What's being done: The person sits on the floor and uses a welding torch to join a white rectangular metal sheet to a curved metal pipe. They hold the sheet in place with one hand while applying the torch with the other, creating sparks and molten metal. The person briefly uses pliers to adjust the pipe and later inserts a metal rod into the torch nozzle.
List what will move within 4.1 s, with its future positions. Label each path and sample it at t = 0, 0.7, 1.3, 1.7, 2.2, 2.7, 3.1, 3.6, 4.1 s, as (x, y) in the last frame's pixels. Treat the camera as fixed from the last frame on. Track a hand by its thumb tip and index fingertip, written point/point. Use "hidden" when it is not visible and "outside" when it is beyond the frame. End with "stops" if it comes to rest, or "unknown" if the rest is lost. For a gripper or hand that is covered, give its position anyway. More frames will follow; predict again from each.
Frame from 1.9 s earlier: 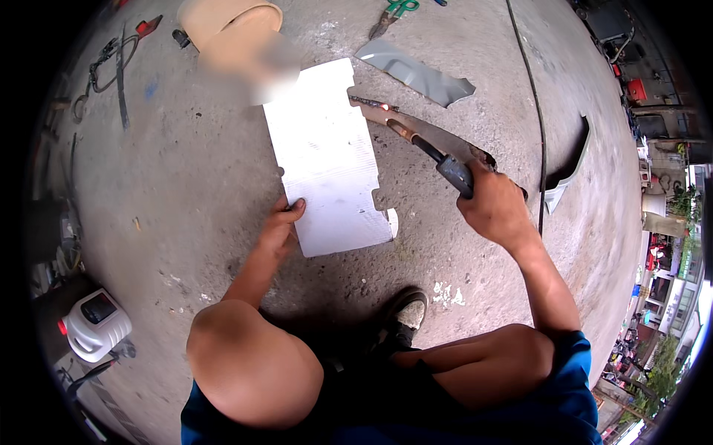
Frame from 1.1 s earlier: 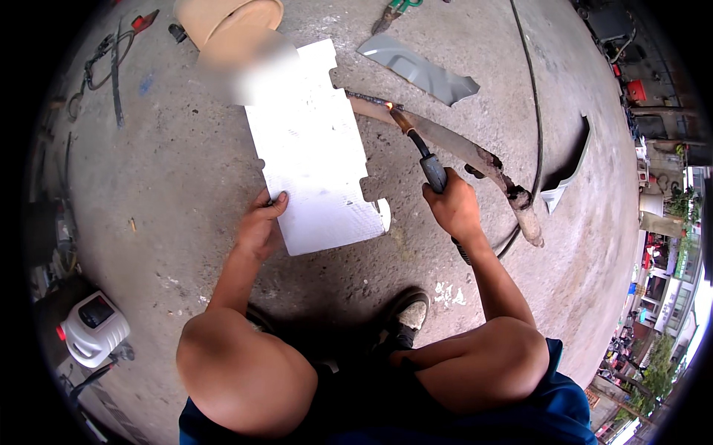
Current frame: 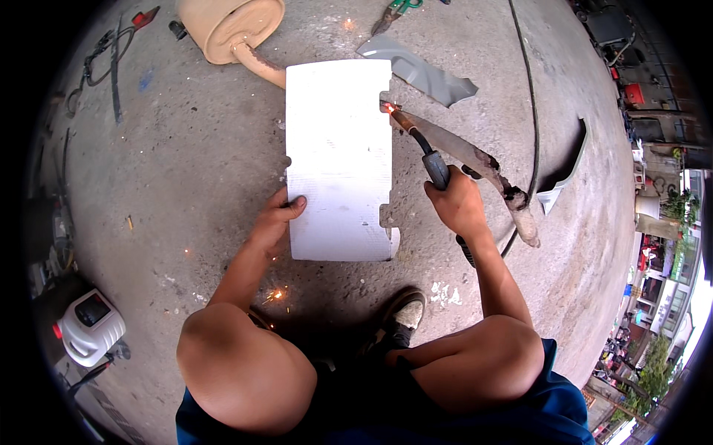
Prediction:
white rectangular notched sheet: (340, 161) (351, 167) (352, 168) (339, 166) (357, 165) (356, 166) (341, 163) (357, 167) (359, 166)
left hand: (305, 199)/(312, 186) (316, 202)/(321, 190) (316, 202)/(320, 189) (307, 202)/(312, 190) (323, 196)/(328, 185) (322, 199)/(328, 186) (311, 201)/(317, 189) (322, 201)/(328, 188) (324, 199)/(327, 188)

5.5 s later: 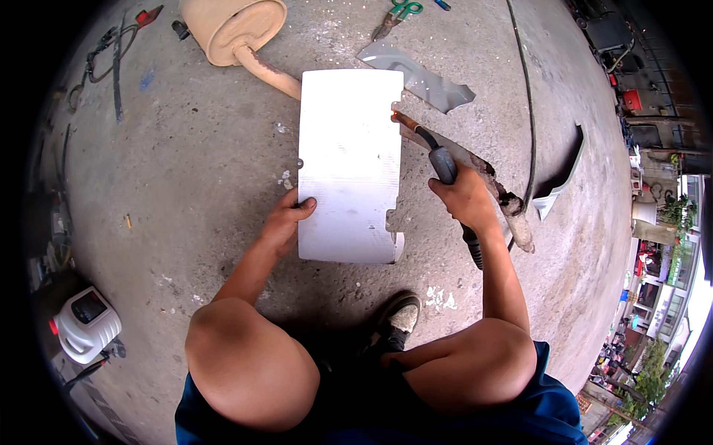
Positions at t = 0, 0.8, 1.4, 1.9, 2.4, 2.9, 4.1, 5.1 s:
right hand: (434, 183)/(446, 172) (432, 179)/(446, 176) (434, 179)/(452, 181) stops

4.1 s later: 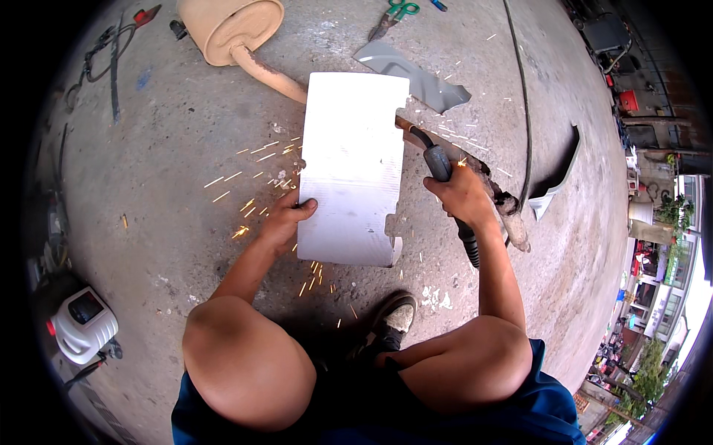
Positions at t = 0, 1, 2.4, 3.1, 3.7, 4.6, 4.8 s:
white rectangular notched sheet: (352, 170) (354, 171) (357, 172) (350, 170) (357, 173) (330, 163) (258, 133)
welding torch with copper nozzle: (438, 162) (439, 163) (440, 164) (439, 164) (439, 165) (446, 168) (454, 169)
left hand: (316, 202)/(322, 191) (319, 202)/(323, 190) (322, 203)/(326, 192) (316, 202)/(322, 189) (323, 203)/(326, 192) (300, 197)/(303, 186) (245, 174)/(252, 164)
right hand: (429, 178)/(444, 180) (431, 180)/(446, 181) (432, 181)/(447, 180) (431, 181)/(447, 181) (432, 186)/(444, 179) (437, 184)/(450, 182) (439, 189)/(454, 186)

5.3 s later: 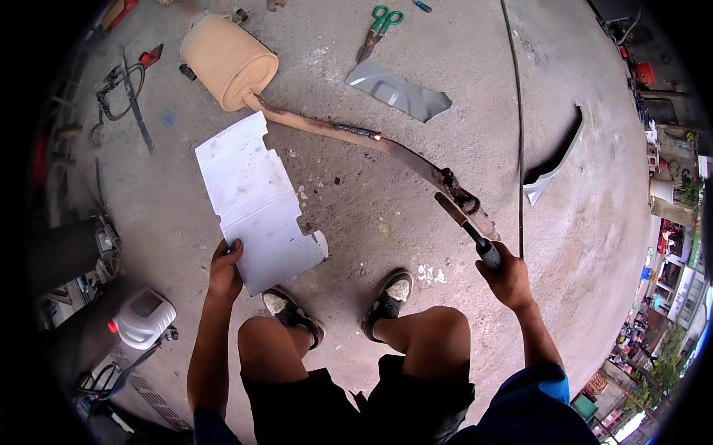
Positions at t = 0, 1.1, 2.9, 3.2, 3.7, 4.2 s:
white rectangular notched sheet: (256, 202) (605, 141) (470, 158) (454, 162) (462, 148) (462, 148)
welding torch with copper nozzle: (487, 253) hidden outside stops
curved exhaust pipe with muffler: (287, 118) (287, 118) (287, 118) (287, 118) (289, 137) (281, 139)
left hand: (242, 243)/(247, 230) (621, 167)/(607, 166) (495, 162)/(491, 162) (483, 177)/(481, 190) (417, 203)/(402, 206) (411, 213)/(403, 214)

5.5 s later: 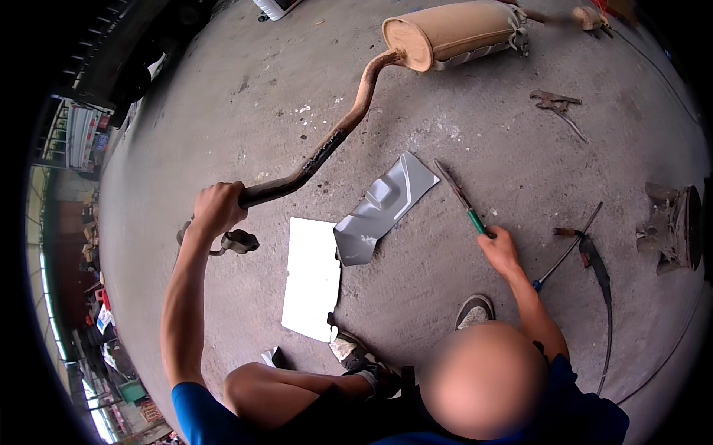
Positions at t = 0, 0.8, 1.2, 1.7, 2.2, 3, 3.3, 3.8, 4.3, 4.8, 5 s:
curved exhaust pipe with muffler: (363, 98) (372, 92) (375, 90) (370, 92) (372, 96) (375, 101) stops
green-handled tin snips: (466, 205) (338, 183) (316, 197) (331, 204) (311, 218) (322, 203) (322, 204) (338, 196) (316, 213) (317, 201) (335, 205)
left hand: (237, 209)/(236, 201) (207, 205)/(207, 194) stops
right hand: (478, 238)/(480, 233) (315, 214)/(317, 215) (309, 229)/(311, 227) (319, 235)/(319, 231) (314, 253)/(315, 250) (311, 234)/(312, 236) (311, 231)/(309, 238) (317, 225)/(316, 230) (307, 241)/(308, 246) (305, 234)/(304, 237) (308, 223)/(304, 230)

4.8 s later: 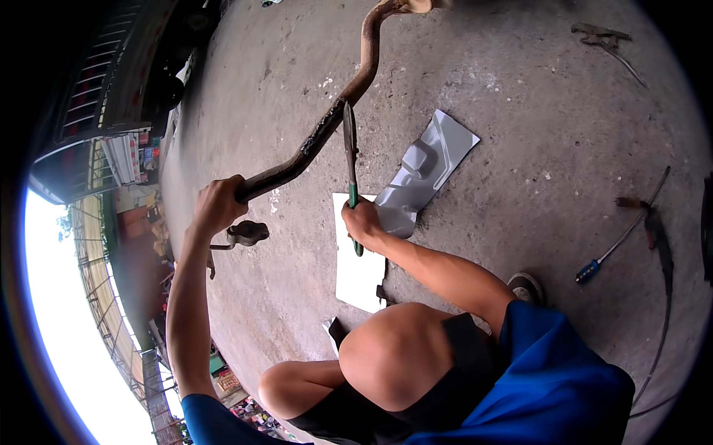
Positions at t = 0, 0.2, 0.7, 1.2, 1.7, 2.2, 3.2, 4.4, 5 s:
white rectangular notched sheet: (360, 256) (360, 256) (360, 256) (360, 256) (360, 256) (360, 256) (360, 256) (368, 249) (344, 289)
curved exhaust pipe with muffler: (368, 67) (371, 68) (365, 67) (365, 67) (369, 68) (372, 65) (391, 76) (399, 81) (399, 81)
green-handled tin snips: (352, 176) (369, 178) (351, 178) (348, 173) (355, 199) (348, 209) (499, 152) (544, 148) (544, 148)
left hand: (240, 209)/(240, 195) (242, 205)/(242, 193) (238, 206)/(237, 194) (237, 203)/(236, 194) (239, 210)/(240, 199) (241, 204)/(241, 193) (298, 217)/(296, 206) (358, 267)/(350, 272) (321, 319)/(320, 323)
right hand: (344, 210)/(344, 213) (343, 201)/(341, 207) (339, 208)/(339, 215) (333, 205)/(333, 212) (342, 234)/(341, 237) (345, 240)/(347, 241) (487, 184)/(489, 194) (670, 284)/(680, 269) (662, 274)/(666, 258)

